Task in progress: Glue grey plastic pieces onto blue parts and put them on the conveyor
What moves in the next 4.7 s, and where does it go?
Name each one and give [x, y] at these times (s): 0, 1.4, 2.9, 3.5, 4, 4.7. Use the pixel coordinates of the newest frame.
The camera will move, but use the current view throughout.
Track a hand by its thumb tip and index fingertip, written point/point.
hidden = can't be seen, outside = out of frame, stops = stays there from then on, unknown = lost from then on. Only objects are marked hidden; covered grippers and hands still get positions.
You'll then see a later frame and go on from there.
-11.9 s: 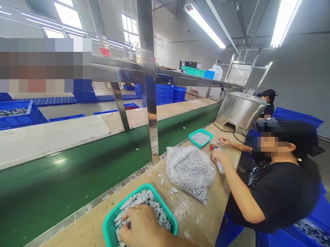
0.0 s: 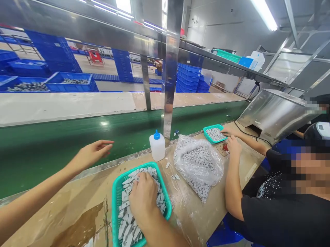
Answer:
blue plastic part with grey tip: hidden [118, 135] outside outside outside outside
small grey plastic piece: hidden hidden [100, 219] outside outside outside
left hand: [102, 150]/[104, 148] [120, 137]/[122, 143] outside outside outside outside
right hand: [137, 185]/[135, 180] [176, 150]/[177, 146] [88, 234]/[107, 214] outside outside outside

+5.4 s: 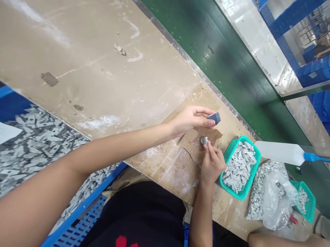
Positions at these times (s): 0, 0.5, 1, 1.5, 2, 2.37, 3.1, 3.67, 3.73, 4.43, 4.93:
blue plastic part with grey tip: [214, 119] [213, 120] [214, 122] [214, 129] [218, 143] [215, 142] [219, 141] [219, 153] [221, 150] [249, 182] outside
small grey plastic piece: [205, 141] [207, 140] [210, 140] [224, 144] [222, 146] [218, 142] [221, 139] [220, 150] [223, 147] [251, 183] outside
left hand: [218, 123]/[216, 116] [217, 127]/[215, 118] [216, 130]/[214, 120] [215, 137]/[213, 126] [218, 152]/[220, 141] [216, 152]/[215, 141] [221, 149]/[216, 137] [215, 166]/[212, 148] [218, 164]/[214, 147] [225, 156]/[219, 144] [234, 157]/[219, 146]
right hand: [207, 147]/[208, 140] [209, 147]/[210, 141] [215, 148]/[215, 140] [225, 151]/[227, 142] [223, 154]/[226, 146] [217, 150]/[221, 142] [221, 152]/[227, 140] [221, 169]/[236, 163] [224, 166]/[235, 157] [246, 175]/[242, 164] outside/[301, 221]

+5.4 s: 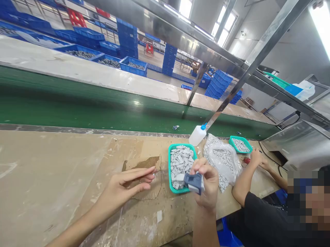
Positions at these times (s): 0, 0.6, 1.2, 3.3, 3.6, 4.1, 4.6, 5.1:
blue plastic part with grey tip: [192, 181] [203, 167] [216, 173] [97, 117] stops
small grey plastic piece: [193, 188] [195, 162] [210, 167] hidden hidden hidden hidden hidden
blue plastic part with grey tip: [176, 127] [176, 127] [176, 127] [133, 124] [130, 124] [126, 157] [122, 160] [123, 161]
small grey plastic piece: hidden hidden hidden hidden hidden [175, 165] [175, 164] [143, 173]
left hand: [153, 182]/[153, 168] [203, 183]/[192, 171] [209, 186]/[209, 176] [129, 123]/[125, 117] [132, 127]/[131, 124] [128, 159]/[125, 155] [123, 162]/[122, 159] [126, 164]/[128, 160]
right hand: [200, 173]/[195, 175] [204, 163]/[199, 157] [209, 165]/[203, 163] unknown

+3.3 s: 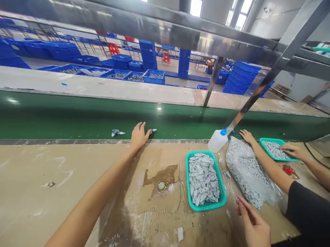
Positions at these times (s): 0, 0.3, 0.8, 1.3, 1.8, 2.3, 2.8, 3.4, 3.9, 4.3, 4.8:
blue plastic part with grey tip: [152, 131] [149, 132] [143, 169] [142, 171] [141, 173] [136, 170] [138, 171] [143, 182] [144, 192] [142, 190] [139, 190]
small grey plastic piece: hidden hidden [194, 175] [192, 177] [161, 184] [160, 186] [159, 186] [162, 182] [158, 185] [157, 183] [153, 182]
left hand: [148, 131]/[145, 125] [151, 135]/[150, 131] [146, 170]/[145, 165] [143, 172]/[142, 169] [145, 175]/[147, 170] [141, 171]/[145, 166] [141, 173]/[146, 166] [153, 184]/[153, 175] [155, 194]/[158, 184] [156, 191]/[157, 183] [155, 188]/[155, 183]

